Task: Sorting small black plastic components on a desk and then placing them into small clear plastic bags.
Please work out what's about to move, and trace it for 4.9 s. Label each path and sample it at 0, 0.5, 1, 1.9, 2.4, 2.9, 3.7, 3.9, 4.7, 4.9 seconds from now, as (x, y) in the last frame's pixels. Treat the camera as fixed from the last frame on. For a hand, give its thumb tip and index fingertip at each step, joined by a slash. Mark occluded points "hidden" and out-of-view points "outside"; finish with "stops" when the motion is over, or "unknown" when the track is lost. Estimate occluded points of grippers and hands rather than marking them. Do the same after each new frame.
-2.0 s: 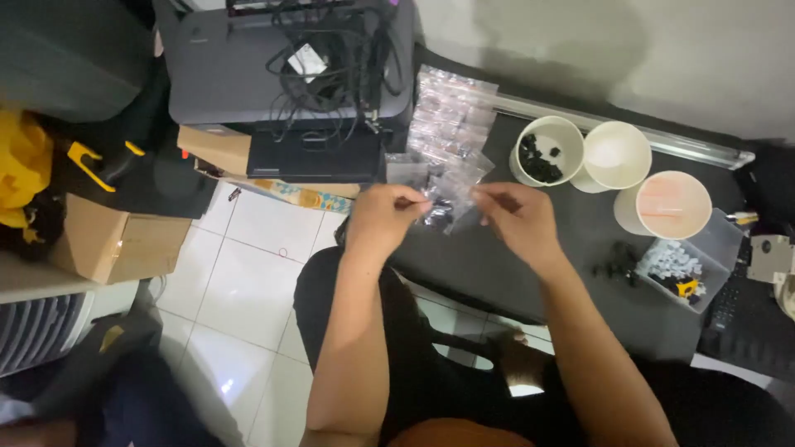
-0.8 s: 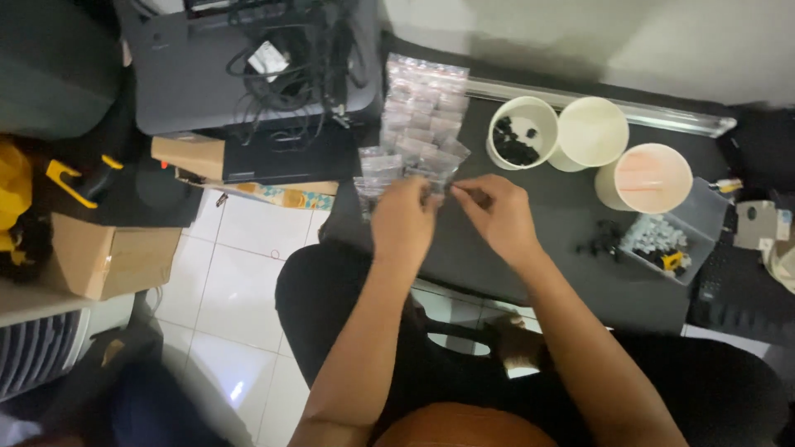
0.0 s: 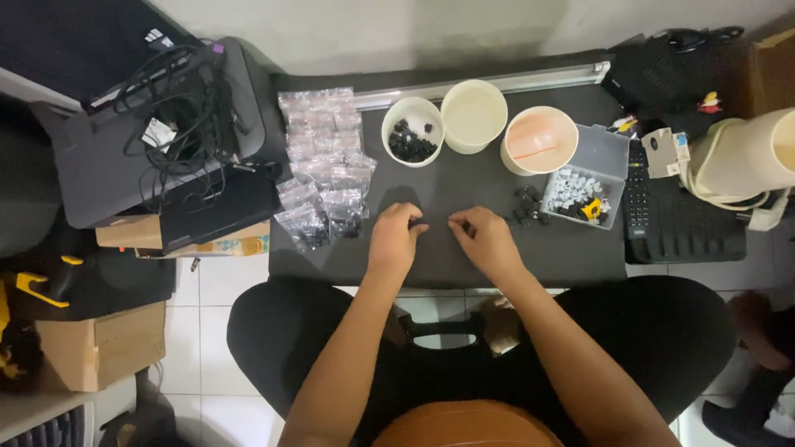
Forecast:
small black plastic component: (415, 223) (413, 221) (411, 221) (410, 223) (410, 221) (410, 209) (410, 189) stops
left hand: (424, 227)/(418, 217) (424, 227)/(417, 218) (423, 228)/(416, 218) (424, 227)/(418, 216) (424, 226)/(419, 211) (444, 212)/(434, 197) (411, 193)/(408, 187) stops
right hand: (454, 224)/(452, 219) (517, 234)/(513, 219) (475, 223)/(474, 216) (447, 220)/(447, 213) (457, 213)/(458, 209) (466, 204)/(467, 196) (464, 208)/(465, 199) (464, 208)/(465, 199) (521, 209)/(522, 197) (500, 203)/(510, 200)

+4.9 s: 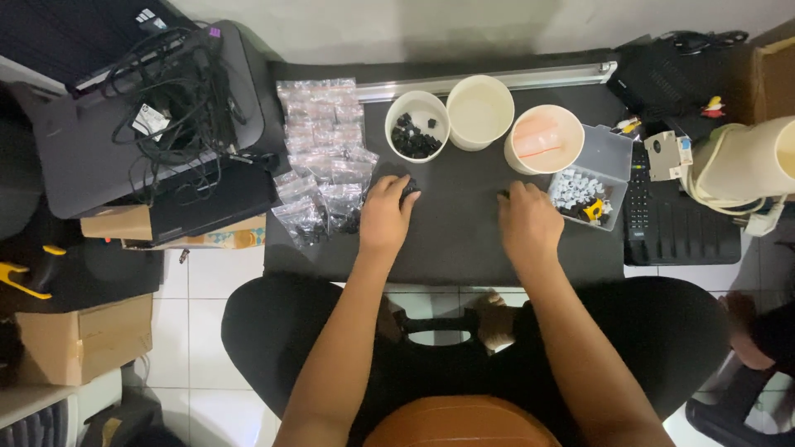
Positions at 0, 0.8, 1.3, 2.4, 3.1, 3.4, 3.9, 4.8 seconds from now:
small black plastic component: (503, 195) (458, 193) (440, 187) (427, 183) stops
small black plastic component: hidden hidden hidden hidden hidden (512, 211) (465, 198) (461, 194)
right hand: (504, 202)/(514, 200) (457, 198)/(462, 185) (445, 189)/(441, 182) (433, 185)/(434, 180) (444, 191)/(439, 183) (522, 222)/(515, 207) (468, 204)/(469, 193) (463, 199)/(464, 188)

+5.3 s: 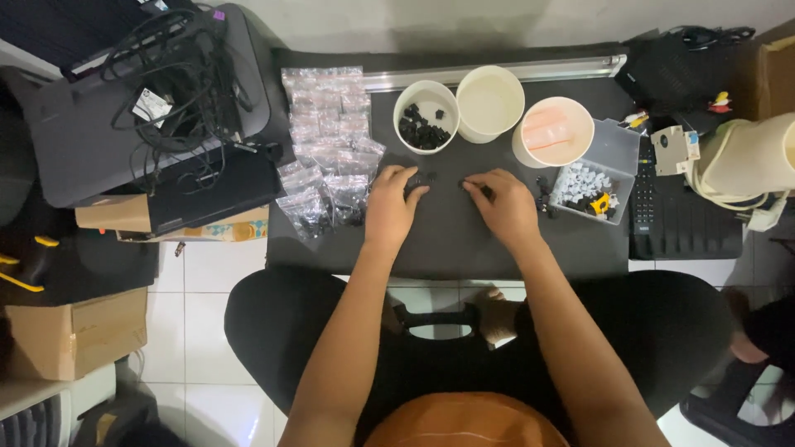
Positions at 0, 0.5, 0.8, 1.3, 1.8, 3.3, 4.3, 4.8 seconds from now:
small black plastic component: hidden hidden hidden hidden hidden (522, 192) (473, 176) (472, 176)
right hand: (468, 183)/(468, 179) (457, 175)/(456, 172) (462, 170)/(464, 161) (457, 183)/(457, 171) (461, 184)/(461, 177) (529, 204)/(528, 198) (475, 182)/(476, 171) (470, 180)/(476, 167)

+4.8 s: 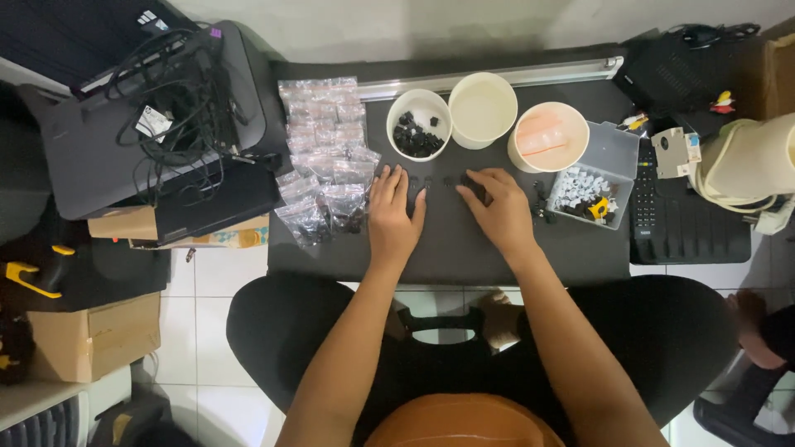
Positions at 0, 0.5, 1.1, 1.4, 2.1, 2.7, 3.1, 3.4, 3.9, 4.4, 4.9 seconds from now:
small black plastic component: (447, 181) (445, 182) (444, 181) (440, 181) (431, 183) (429, 181) (439, 180) (439, 180) (445, 182) stops
left hand: (423, 191)/(406, 173) (423, 191)/(405, 173) (411, 186)/(403, 172) (412, 187)/(407, 172) (409, 184)/(408, 176) (408, 182)/(404, 174) (448, 201)/(406, 170) (452, 208)/(404, 167) (412, 186)/(404, 167) (413, 186)/(403, 168) (459, 217)/(405, 164)
right hand: (463, 186)/(469, 173) (451, 184)/(452, 181) (447, 181)/(450, 176) (433, 187)/(429, 181) (436, 183)/(436, 182) (433, 181)/(433, 175) (505, 191)/(505, 184) (520, 216)/(523, 208) (450, 184)/(451, 181) (456, 184)/(455, 178) (539, 212)/(542, 208)

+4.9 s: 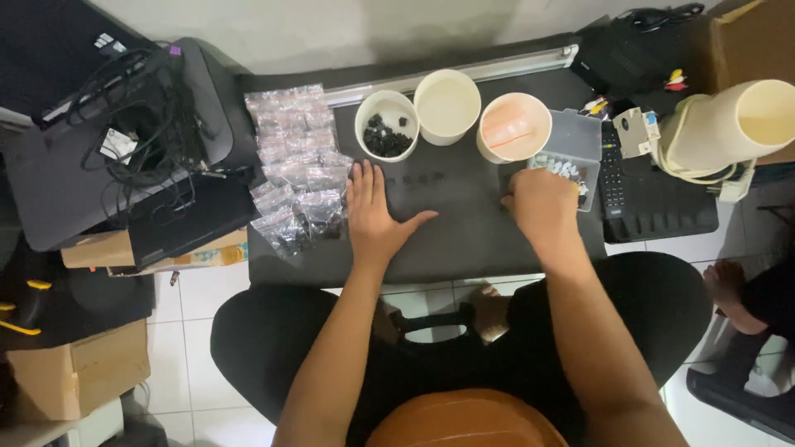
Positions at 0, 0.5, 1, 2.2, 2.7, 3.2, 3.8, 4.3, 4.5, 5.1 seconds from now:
small black plastic component: hidden (502, 206) (473, 179) (456, 174) stops
small black plastic component: hidden hidden hidden hidden hidden (503, 209) (426, 201) (399, 204) (400, 209) (395, 209)
left hand: (434, 213)/(376, 166) (435, 221)/(371, 166) (436, 236)/(380, 178) (435, 231)/(377, 176) (436, 232)/(378, 178) (436, 234)/(378, 179) (436, 235)/(377, 179) (415, 219)/(391, 200) (417, 213)/(402, 209) (400, 210)/(395, 205)
right hand: (513, 202)/(515, 198) (525, 196)/(517, 202) (478, 176)/(470, 170) (464, 176)/(460, 171) (462, 174)/(458, 170) (516, 218)/(508, 213) (459, 208)/(458, 199) (458, 201)/(456, 191) stops

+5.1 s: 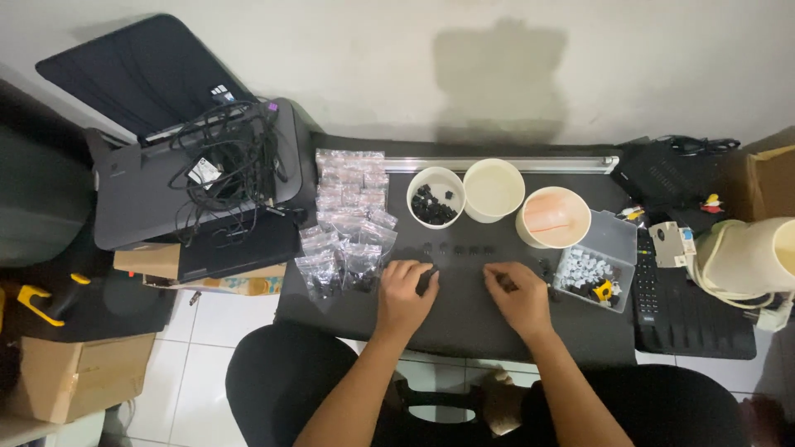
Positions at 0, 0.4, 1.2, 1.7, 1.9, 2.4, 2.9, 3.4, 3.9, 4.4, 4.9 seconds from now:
small black plastic component: hidden hidden hidden hidden hidden (504, 267) (514, 265) (480, 293) (469, 284) (458, 275) (456, 269)
left hand: (435, 273)/(432, 267) (430, 268)/(424, 263) (449, 274)/(424, 249) (465, 297)/(413, 237) (465, 299)/(414, 236) (466, 295)/(415, 235) (464, 295)/(413, 236) (468, 304)/(443, 253) (472, 297)/(473, 283) (464, 281)/(453, 275) (453, 273)/(458, 263)
right hand: (489, 272)/(488, 268) (490, 272)/(490, 268) (506, 264)/(504, 256) (539, 271)/(538, 261) (535, 264)/(540, 258) (510, 262)/(508, 260) (528, 271)/(525, 264) (502, 292)/(492, 288) (507, 276)/(497, 268) stops

